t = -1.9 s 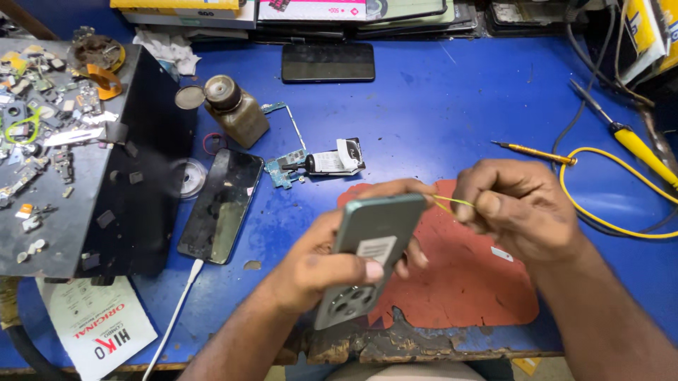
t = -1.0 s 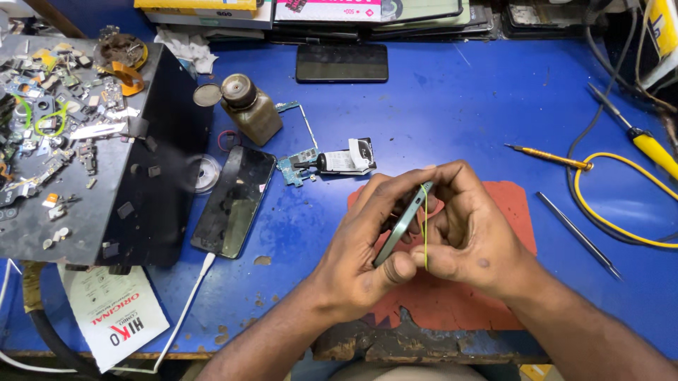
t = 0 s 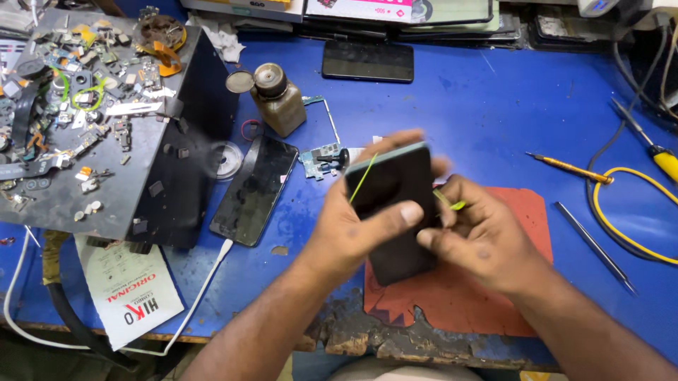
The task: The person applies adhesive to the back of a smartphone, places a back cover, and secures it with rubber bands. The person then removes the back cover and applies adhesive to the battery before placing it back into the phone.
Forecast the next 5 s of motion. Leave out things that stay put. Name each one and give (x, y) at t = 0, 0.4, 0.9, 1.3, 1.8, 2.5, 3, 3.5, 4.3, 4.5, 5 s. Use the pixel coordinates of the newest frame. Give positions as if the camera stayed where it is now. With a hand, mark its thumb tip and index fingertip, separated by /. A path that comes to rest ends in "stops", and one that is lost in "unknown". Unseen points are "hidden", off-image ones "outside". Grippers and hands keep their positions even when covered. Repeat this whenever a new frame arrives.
green smartphone: (396, 214) (363, 188) (384, 183) (361, 173) (344, 161) (407, 170) (452, 158) (455, 166) (418, 269) (403, 257) (381, 236)
yellow-green rubber band: (403, 193) (370, 177) (395, 168) (368, 160) (349, 151) (402, 166) (444, 170) (450, 181) (418, 279) (410, 264) (391, 242)
pink rubber band: (251, 129) (251, 129) (251, 129) (251, 129) (251, 129) (251, 129) (251, 129) (251, 129) (251, 129) (247, 125) (234, 113)
left hand: (411, 202)/(409, 135) (369, 163)/(362, 109) (386, 187)/(386, 133) (387, 178)/(395, 134) (380, 171)/(374, 125) (360, 162)/(353, 123) (389, 177)/(385, 160) (406, 198)/(404, 168) (379, 308)/(400, 305) (377, 290)/(398, 291) (364, 264)/(392, 261)
right hand: (430, 237)/(455, 223) (486, 191)/(478, 213) (411, 245)/(424, 221) (450, 214)/(444, 207) (444, 225)/(418, 198) (466, 195)/(474, 165) (513, 156)/(517, 124) (520, 160)/(519, 129) (241, 155)/(230, 143) (231, 148)/(227, 131) (240, 145)/(207, 123)

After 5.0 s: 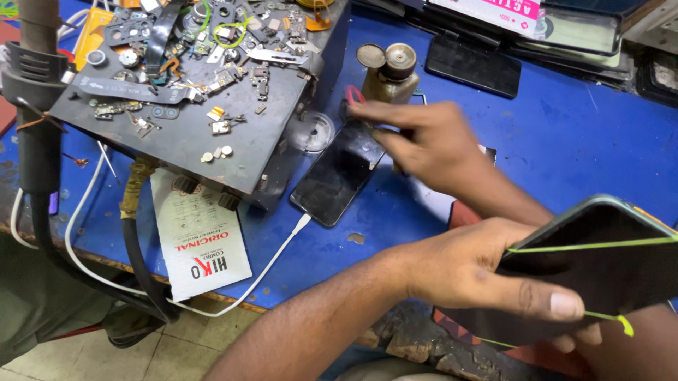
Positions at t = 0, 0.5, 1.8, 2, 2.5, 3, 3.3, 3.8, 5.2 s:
green smartphone: (567, 275) (580, 258) (600, 291) (597, 290) (598, 239) (573, 249) (599, 221) (541, 213) (509, 204)
yellow-green rubber band: (583, 286) (585, 259) (606, 295) (602, 297) (579, 272) (571, 268) (594, 225) (548, 233) (505, 222)
pink rubber band: (354, 96) hidden (619, 253) (578, 263) (540, 231) (499, 234) (560, 200) (487, 211) (492, 232)
left hand: (555, 303)/(563, 302) (586, 274)/(596, 236) (619, 296)/(604, 247) (627, 300)/(596, 239) (578, 295)/(591, 185) (562, 281)/(605, 221) (630, 254)/(565, 164) (562, 183)/(574, 143) (516, 204)/(533, 214)
right hand: (383, 136)/(360, 106) (635, 233)/(651, 216) (664, 285)/(667, 235) (622, 281)/(627, 250) (593, 291)/(623, 229) (578, 273)/(559, 252) (595, 258)/(606, 243) (579, 274)/(601, 243) (574, 301)/(594, 299)

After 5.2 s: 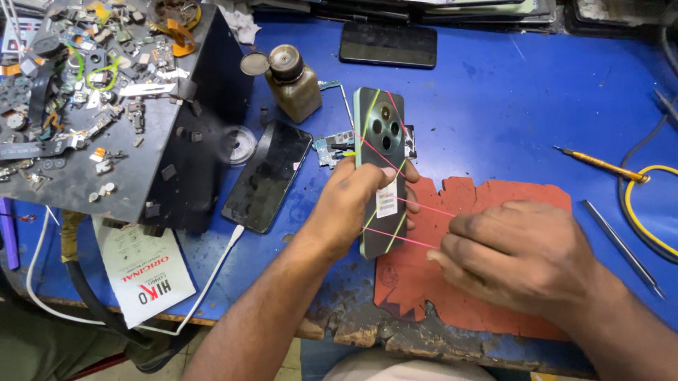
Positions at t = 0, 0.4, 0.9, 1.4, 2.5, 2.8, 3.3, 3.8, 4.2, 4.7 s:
green smartphone: (381, 173) (377, 173) (365, 157) (419, 170) (442, 160) (439, 160) (441, 157) (421, 167) (420, 164) (434, 169)
yellow-green rubber band: (381, 190) (377, 183) (370, 167) (425, 174) (457, 160) (456, 160) (460, 161) (435, 171) (434, 164) (423, 169)
pink rubber band: (397, 201) (379, 178) (362, 149) (420, 160) (437, 157) (436, 157) (441, 155) (421, 164) (414, 158) (441, 172)
left hand: (382, 171)/(411, 177) (361, 161)/(410, 122) (380, 165)/(394, 137) (400, 183)/(362, 93) (383, 169)/(376, 93) (384, 168)/(370, 91) (402, 172)/(374, 94) (421, 190)/(407, 127) (417, 186)/(399, 119) (390, 161)/(376, 138)
right hand: (437, 255)/(450, 250) (430, 253)/(436, 246) (440, 228)/(444, 193) (465, 225)/(487, 162) (508, 173)/(497, 146) (485, 205)/(484, 144) (483, 207)/(483, 145) (458, 226)/(469, 153) (448, 236)/(479, 135) (479, 201)/(470, 177)

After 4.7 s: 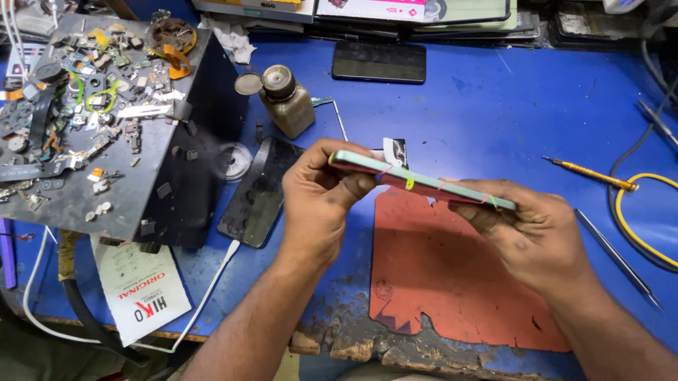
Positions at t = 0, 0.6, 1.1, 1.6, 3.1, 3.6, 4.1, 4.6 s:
green smartphone: (422, 182) (432, 186) (429, 187) (427, 200) (426, 185) (435, 179) (418, 180) (425, 134)
yellow-green rubber band: (411, 182) (429, 188) (435, 185) (431, 203) (445, 195) (456, 191) (441, 184) (429, 130)
pink rubber band: (429, 185) (426, 186) (430, 185) (424, 198) (427, 188) (437, 183) (422, 181) (425, 130)
left hand: (377, 175)/(363, 153) (388, 201)/(366, 144) (386, 209)/(353, 149) (359, 172)/(382, 141) (352, 164)/(360, 141) (361, 188)/(368, 205) (409, 210)/(415, 214) (424, 248)/(430, 240)
right hand: (468, 213)/(459, 189) (476, 217)/(485, 196) (478, 246)/(505, 225) (481, 240)/(506, 218) (443, 236)/(431, 205) (450, 241)/(434, 204) (438, 235)/(429, 199) (463, 161)/(455, 138)

